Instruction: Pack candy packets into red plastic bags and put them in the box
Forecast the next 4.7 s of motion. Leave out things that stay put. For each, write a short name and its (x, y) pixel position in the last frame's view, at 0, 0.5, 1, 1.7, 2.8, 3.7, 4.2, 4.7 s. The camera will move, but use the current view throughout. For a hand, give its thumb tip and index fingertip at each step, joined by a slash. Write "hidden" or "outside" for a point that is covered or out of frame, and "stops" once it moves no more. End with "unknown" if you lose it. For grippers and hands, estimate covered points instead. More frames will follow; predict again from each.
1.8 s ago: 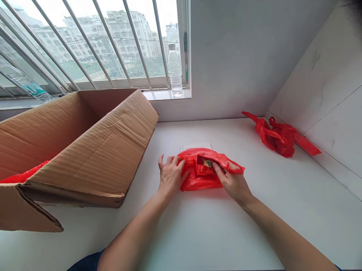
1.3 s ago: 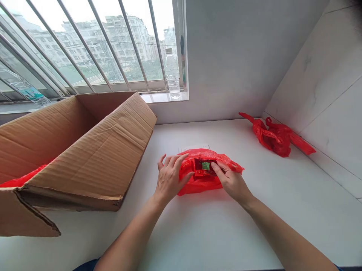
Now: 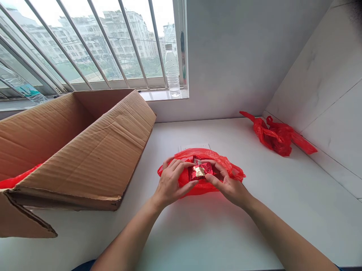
left hand: (196, 180)/(194, 168) (195, 179)/(194, 170) (194, 178)/(196, 173) (194, 176)/(197, 175) (194, 179)/(196, 175) (188, 175)/(192, 168) (189, 179)/(195, 173) (192, 173)/(193, 177)
right hand: (208, 174)/(201, 163) (205, 181)/(199, 171) (205, 180)/(198, 173) (203, 180)/(197, 171) (205, 181)/(198, 173) (209, 174)/(204, 170) stops

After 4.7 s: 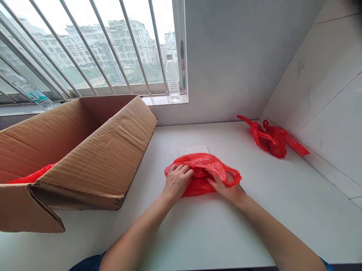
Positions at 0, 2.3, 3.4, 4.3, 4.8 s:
left hand: (191, 174)/(192, 178) (187, 177)/(188, 170) (189, 172)/(185, 179) (194, 176)/(185, 184) (191, 175)/(187, 181)

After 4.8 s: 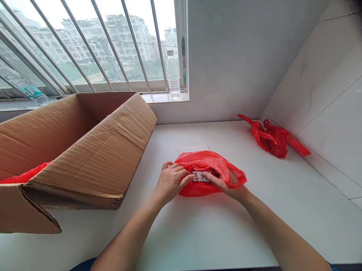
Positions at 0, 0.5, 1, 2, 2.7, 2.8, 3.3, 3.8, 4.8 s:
left hand: (192, 175)/(187, 180) (181, 173)/(181, 176) (185, 170)/(182, 172) (197, 176)/(195, 174) (195, 176)/(195, 169) (195, 176)/(194, 169) (195, 176)/(196, 172) (193, 174)/(196, 173) (192, 177)/(195, 168)

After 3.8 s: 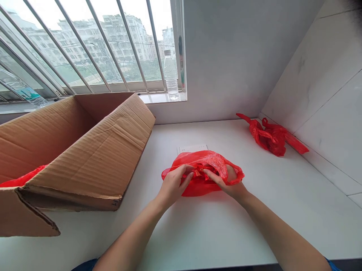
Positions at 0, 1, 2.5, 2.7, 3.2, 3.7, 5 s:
left hand: (192, 174)/(195, 173) (191, 177)/(194, 168) (189, 170)/(190, 175) (184, 168)/(186, 168) (166, 180)/(162, 172) (171, 179)/(173, 172) (166, 174)/(170, 172)

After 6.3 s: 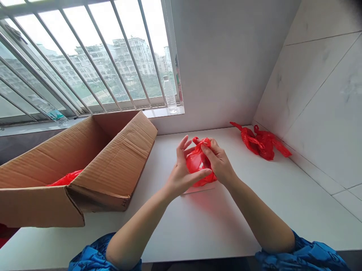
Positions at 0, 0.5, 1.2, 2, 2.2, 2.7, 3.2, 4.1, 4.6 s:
red plastic bag of candy: (200, 163) (202, 174) (196, 170) (191, 170) (193, 174) (199, 190) (196, 178) (194, 180) (194, 181)
left hand: (207, 166)/(191, 136) (198, 156)/(199, 166) (190, 149)/(193, 155) (174, 151)/(172, 154) (171, 159)/(170, 157) (199, 196)/(200, 180) (195, 178)/(195, 164) (188, 170)/(192, 165) (194, 165)/(193, 169)
right hand: (203, 145)/(195, 147) (197, 152)/(192, 147) (200, 153)/(197, 152) (213, 170)/(230, 177) (222, 173)/(231, 182) (203, 191)/(195, 171) (194, 181)/(195, 163) (194, 180)/(195, 165) (198, 180)/(195, 183)

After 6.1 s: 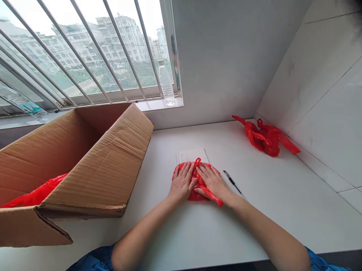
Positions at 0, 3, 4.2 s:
red plastic bag of candy: (196, 181) (89, 153) (89, 153)
knotted red plastic bag: (255, 136) (255, 136) (193, 174)
right hand: (195, 187)/(196, 168) (242, 151)/(241, 152) (201, 170)/(206, 175)

